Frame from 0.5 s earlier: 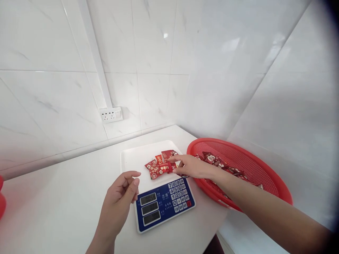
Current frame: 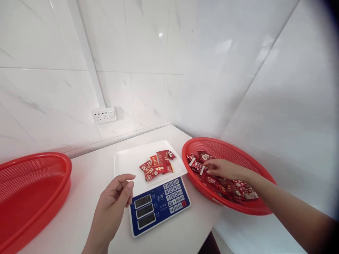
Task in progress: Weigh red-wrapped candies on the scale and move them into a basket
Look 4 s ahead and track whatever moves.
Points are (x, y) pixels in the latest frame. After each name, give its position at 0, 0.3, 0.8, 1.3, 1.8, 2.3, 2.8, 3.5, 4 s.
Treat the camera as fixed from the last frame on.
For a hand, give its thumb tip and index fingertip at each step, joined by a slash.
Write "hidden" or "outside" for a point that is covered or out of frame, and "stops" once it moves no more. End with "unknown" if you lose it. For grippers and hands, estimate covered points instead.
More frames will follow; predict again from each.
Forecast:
left hand: (133, 180)/(134, 176) (132, 182)/(131, 177) (132, 182)/(131, 177) (132, 181)/(130, 178) (134, 180)/(134, 178) (136, 181)/(135, 177) stops
right hand: (206, 169)/(200, 165) (215, 176)/(208, 168) (217, 183)/(210, 173) (205, 171)/(200, 166) (213, 172)/(208, 175) (235, 179)/(230, 184) (204, 186)/(190, 175) (199, 161)/(198, 159) (207, 152)/(204, 154)

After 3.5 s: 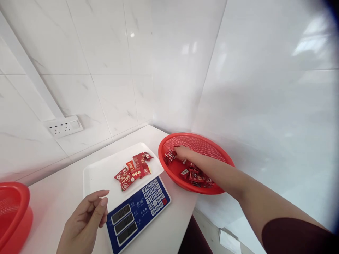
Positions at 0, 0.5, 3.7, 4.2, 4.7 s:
red flower-print snack packet: (124, 179) (124, 179) (127, 185) (96, 190) hidden
small orange-red candy: (130, 167) (130, 167) hidden (102, 174) (12, 233)
left hand: (105, 199)/(105, 195) (105, 198)/(105, 193) (134, 167)/(131, 163) (107, 163)/(103, 166) (98, 172)/(97, 168)
right hand: (174, 157)/(174, 155) (179, 148)/(177, 150) unknown

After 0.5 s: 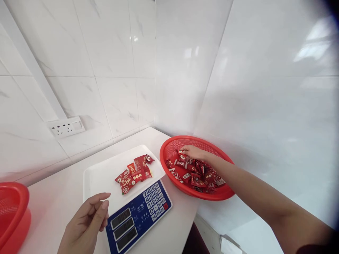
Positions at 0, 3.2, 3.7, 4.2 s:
red flower-print snack packet: (125, 181) (127, 189) (96, 193) hidden
small orange-red candy: (132, 169) hidden (103, 177) (10, 238)
left hand: (106, 202)/(105, 196) (135, 169)/(131, 165) (108, 165)/(103, 168) (99, 174)/(97, 170)

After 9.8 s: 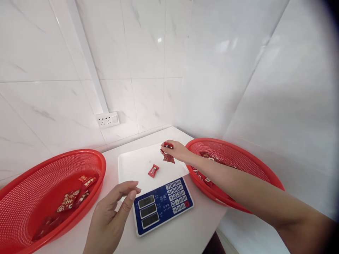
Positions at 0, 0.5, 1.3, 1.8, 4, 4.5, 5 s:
dark red packet with gold characters: (168, 157) (166, 154) (164, 170) (157, 172) (159, 169) stops
small red and black candy: hidden (160, 154) (151, 154) stops
small red candy with white print: (168, 145) (169, 143) (162, 153) stops
red snack packet with white label: hidden hidden hidden hidden (203, 172) (206, 174) (211, 154)
right hand: (161, 148)/(163, 148) (160, 145)/(161, 148) (163, 160)/(161, 155) (158, 174)/(152, 174) (209, 173)/(212, 173) (205, 180)/(199, 164) (208, 149)/(211, 150)

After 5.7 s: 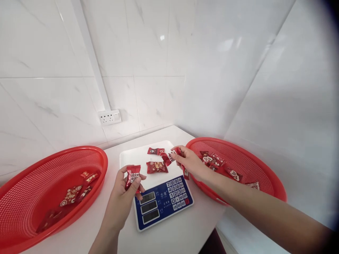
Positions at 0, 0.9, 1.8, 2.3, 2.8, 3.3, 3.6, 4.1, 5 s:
red snack packet with white label: (133, 176) (125, 176) (120, 176) (123, 178) (131, 177) stops
left hand: (141, 174)/(136, 167) (133, 173)/(129, 166) (127, 172)/(124, 169) (127, 172)/(129, 172) (134, 174)/(135, 174) stops
right hand: (170, 155)/(171, 154) (169, 157)/(168, 146) (154, 154)/(151, 151) (201, 154)/(196, 150) unknown

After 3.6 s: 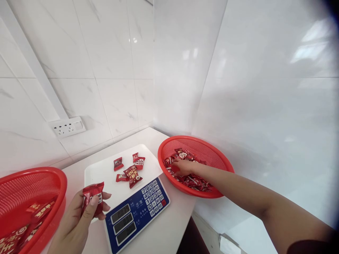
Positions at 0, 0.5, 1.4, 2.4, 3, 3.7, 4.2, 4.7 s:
red snack packet with white label: (93, 198) (93, 199) (91, 199) (95, 198) (91, 199) (129, 197) (184, 233) (161, 244)
left hand: (98, 195)/(100, 192) (98, 195)/(102, 193) (97, 195)/(101, 193) (100, 196)/(101, 194) (99, 194)/(101, 193) (132, 200)/(134, 191) (195, 242)/(190, 238) (158, 239)/(163, 247)
right hand: (175, 174)/(172, 167) (172, 160)/(172, 159) (175, 179)/(164, 171) (170, 169)/(169, 166) (183, 152)/(181, 155) (196, 174)/(194, 163) (185, 230)/(191, 235) (164, 230)/(172, 248)

